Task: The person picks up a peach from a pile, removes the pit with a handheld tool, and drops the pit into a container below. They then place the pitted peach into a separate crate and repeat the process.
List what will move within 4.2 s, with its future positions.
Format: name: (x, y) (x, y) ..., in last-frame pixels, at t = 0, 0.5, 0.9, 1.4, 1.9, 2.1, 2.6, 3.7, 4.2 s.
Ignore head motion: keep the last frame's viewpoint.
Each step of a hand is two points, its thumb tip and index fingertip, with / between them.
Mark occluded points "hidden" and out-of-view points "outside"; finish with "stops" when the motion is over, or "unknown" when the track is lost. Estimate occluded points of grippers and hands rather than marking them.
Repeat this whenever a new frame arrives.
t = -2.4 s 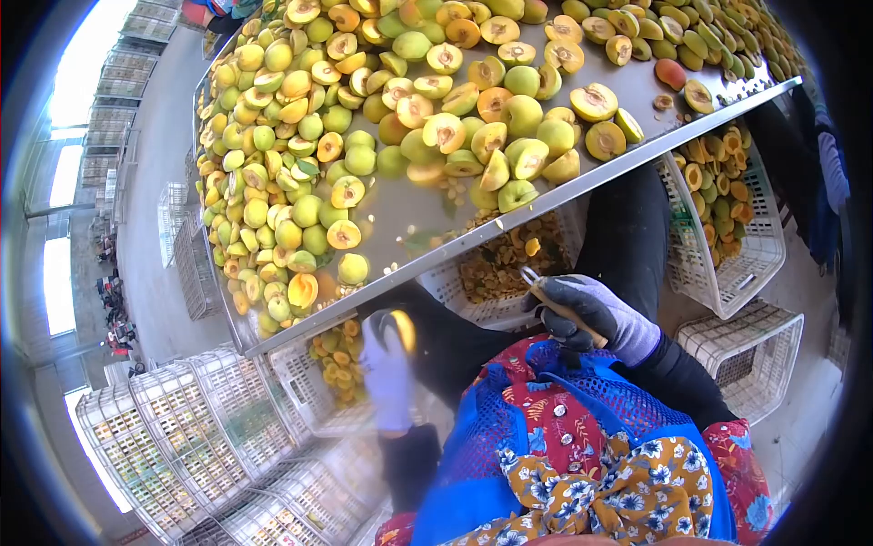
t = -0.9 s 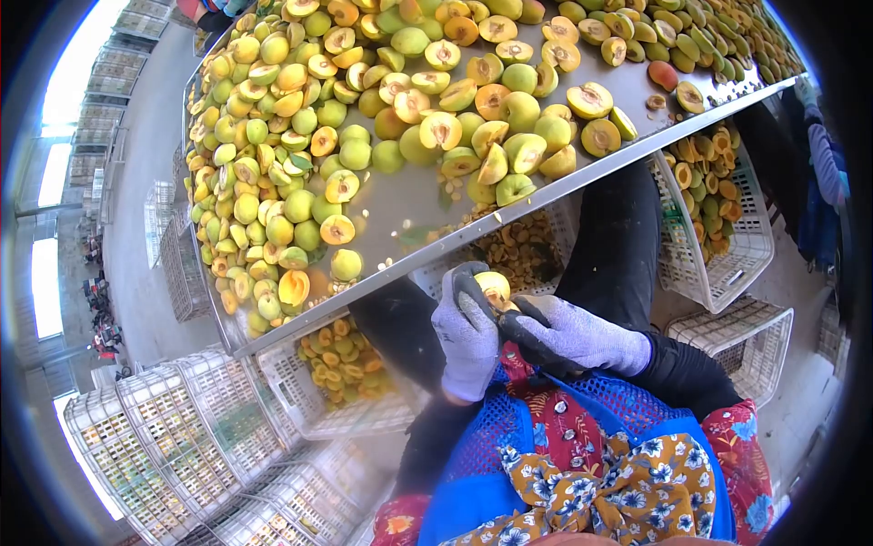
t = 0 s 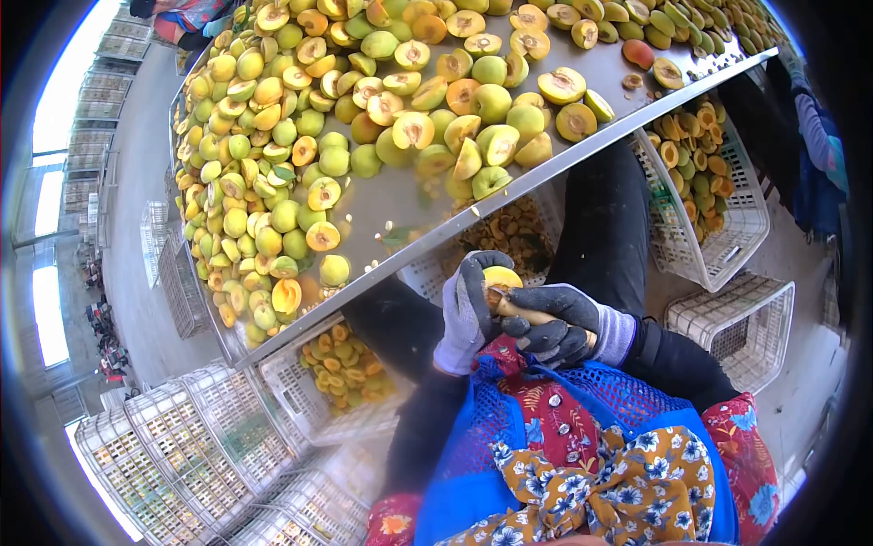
wooden-handled pitting tool: (535, 315) (538, 312) (540, 304) (546, 295) (498, 306) (507, 274) (492, 292) (527, 319) (531, 327)
yellow-orange peach half: (501, 283) (413, 289) hidden hidden hidden hidden hidden hidden hidden
yellow-green peach half: (467, 160) (467, 160) (467, 160) (413, 197) (459, 245) (452, 261) (470, 280) (487, 282) (494, 280)
pale green peach half: (434, 161) (434, 161) (420, 167) (404, 174) (432, 199) stops
left hand: (479, 269)/(503, 265) (400, 288)/(397, 277) (431, 199)/(440, 160) (418, 212)/(403, 183) (427, 238)/(438, 219) (413, 251)/(438, 235) (437, 266)/(466, 260) (465, 272)/(482, 269) (473, 272)/(483, 268)
right hand: (517, 292)/(524, 324) (527, 286)/(524, 322) (527, 282)/(524, 311) (536, 267)/(513, 287) (494, 303)/(493, 320) (507, 287)/(513, 292) (491, 311)/(508, 295) (507, 305)/(517, 333) (510, 306)/(521, 334)

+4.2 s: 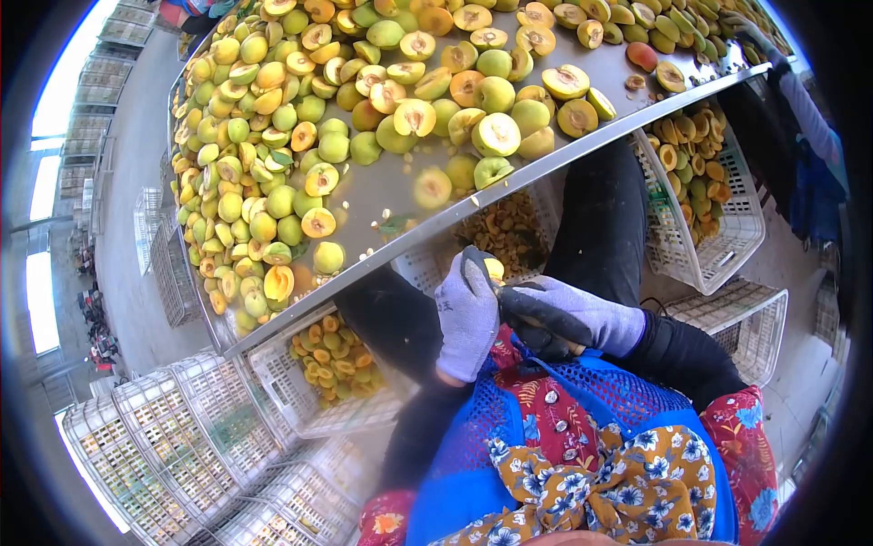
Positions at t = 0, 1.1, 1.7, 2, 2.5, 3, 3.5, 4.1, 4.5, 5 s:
wooden-handled pitting tool: (529, 318) (532, 308) (548, 273) (516, 240) (483, 278) (517, 312) (528, 310) (532, 296) (480, 262) (487, 281)
yellow-green peach half: (492, 270) (473, 276) hidden hidden hidden hidden hidden hidden hidden hidden
round yellow peach half: (327, 257) (327, 257) (328, 240) (400, 241) (462, 258) (481, 268) (440, 274) hidden hidden hidden
yellow peach half: (318, 221) (318, 221) (318, 221) (318, 221) (318, 221) (318, 221) (318, 221) (364, 189) (436, 244) (460, 259)
left hand: (472, 261)/(481, 257) (440, 265)/(462, 262) (344, 238)/(316, 244) (371, 249)/(389, 216) (430, 245)/(453, 240) (447, 256)/(472, 250) (409, 266)/(429, 261) (363, 188)/(344, 183) (439, 239)/(443, 223) (443, 257)/(453, 243)
right hand: (509, 295)/(519, 325) (523, 277)/(522, 315) (535, 247)/(525, 275) (521, 251)/(525, 251) (485, 305)/(497, 286) (496, 296)/(498, 321) (519, 278)/(518, 321) (510, 283)/(505, 301) (484, 289)/(493, 264) (485, 307)/(491, 294)

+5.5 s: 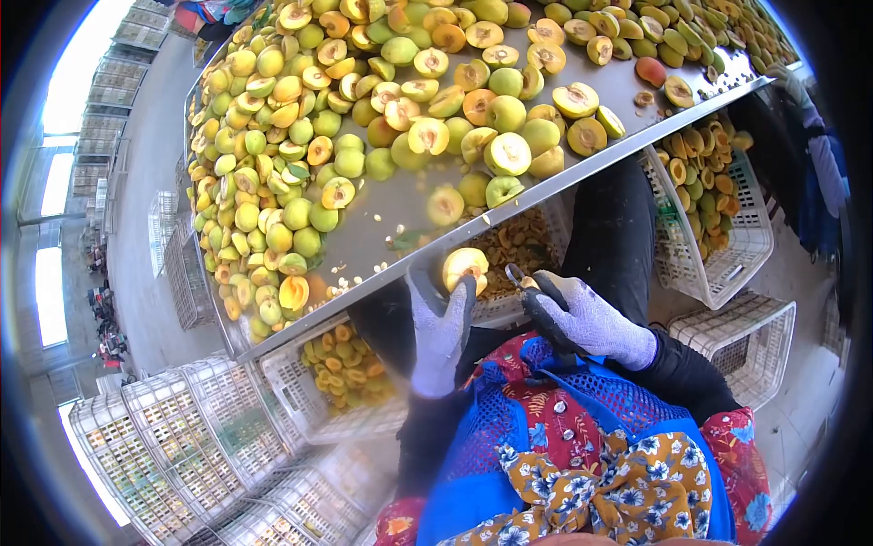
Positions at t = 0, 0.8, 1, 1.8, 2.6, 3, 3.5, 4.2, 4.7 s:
wooden-handled pitting tool: (527, 284) (494, 308) (495, 310) (510, 313) (546, 332) (546, 339) (546, 299) (507, 281) (513, 287)
pale green peach half: (445, 206) (445, 206) (445, 206) (445, 206) (445, 206) (445, 206) (445, 206) (483, 268) (494, 274)
yellow peach half: (465, 270) (473, 297) (479, 297) (495, 301) (516, 300) (466, 294) hidden hidden hidden
left hand: (465, 277)/(444, 246) (439, 277)/(470, 271) (442, 273)/(476, 277) (461, 273)/(489, 284) (493, 269)/(526, 289) (434, 280)/(459, 277) (429, 216)/(399, 195) (444, 248)/(474, 239) (454, 258)/(486, 244)
right hand: (528, 300)/(527, 302) (497, 328)/(514, 306) (500, 332)/(515, 311) (512, 333)/(529, 317) (531, 305)/(528, 334) (531, 304)/(523, 340) (534, 271)/(516, 293) (509, 308)/(523, 286) (516, 312)/(530, 293)

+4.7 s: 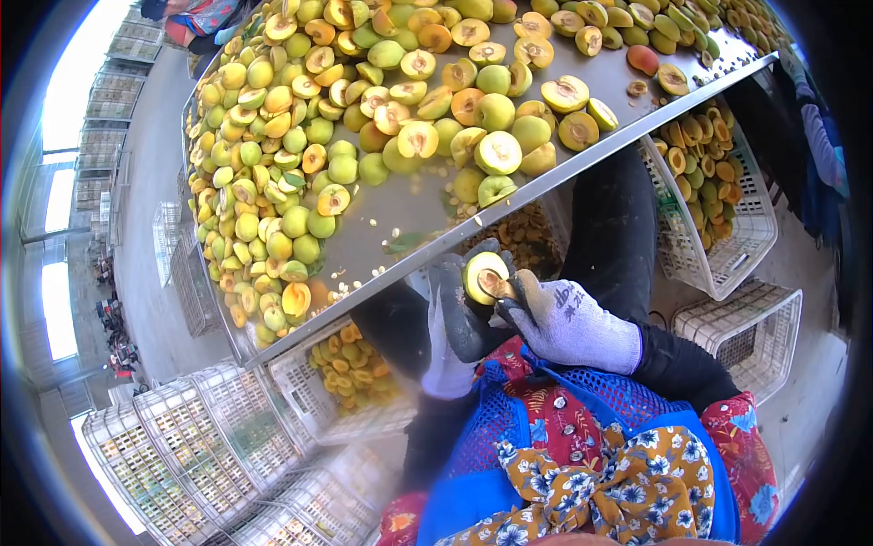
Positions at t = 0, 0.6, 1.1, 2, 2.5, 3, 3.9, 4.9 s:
wooden-handled pitting tool: (505, 289) (508, 304) (536, 325) (518, 320) (481, 315) (464, 308) (466, 322) hidden
pale green peach half: (484, 277) (484, 274) (497, 291) hidden hidden hidden hidden hidden
ripe orange peach half: (296, 299) (296, 299) (296, 299) (296, 299) (323, 300) (446, 306) (461, 304) (449, 389)
left hand: (443, 264)/(476, 247) (469, 281)/(462, 242) (467, 269)/(502, 272) (283, 335)/(268, 341) (310, 305)/(301, 297) (395, 300)/(425, 280) (419, 310)/(441, 279) (350, 353)/(391, 290)
right hand: (508, 315)/(522, 295) (504, 335)/(493, 321) (516, 300)/(520, 333) (500, 302)/(512, 320) (489, 330)/(487, 310) (474, 334)/(481, 311) (463, 324)/(474, 350) (505, 422)/(485, 396)

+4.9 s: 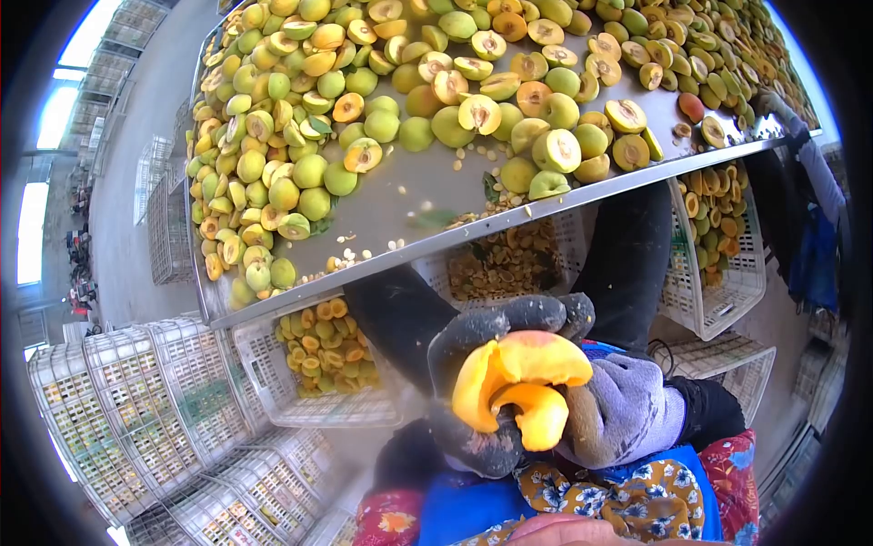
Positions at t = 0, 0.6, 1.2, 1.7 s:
wooden-handled pitting tool: hidden hidden (522, 353) (535, 311)
ripe orange peach half: (521, 382) (549, 461) (498, 291) (363, 322)
left hand: (426, 326)/(478, 256) (418, 327)/(468, 256) (414, 304)/(464, 244) (367, 324)/(334, 301)
right hand: (559, 424)/(553, 394) (577, 466)/(587, 446) (531, 385)/(548, 357) (539, 344)/(554, 315)

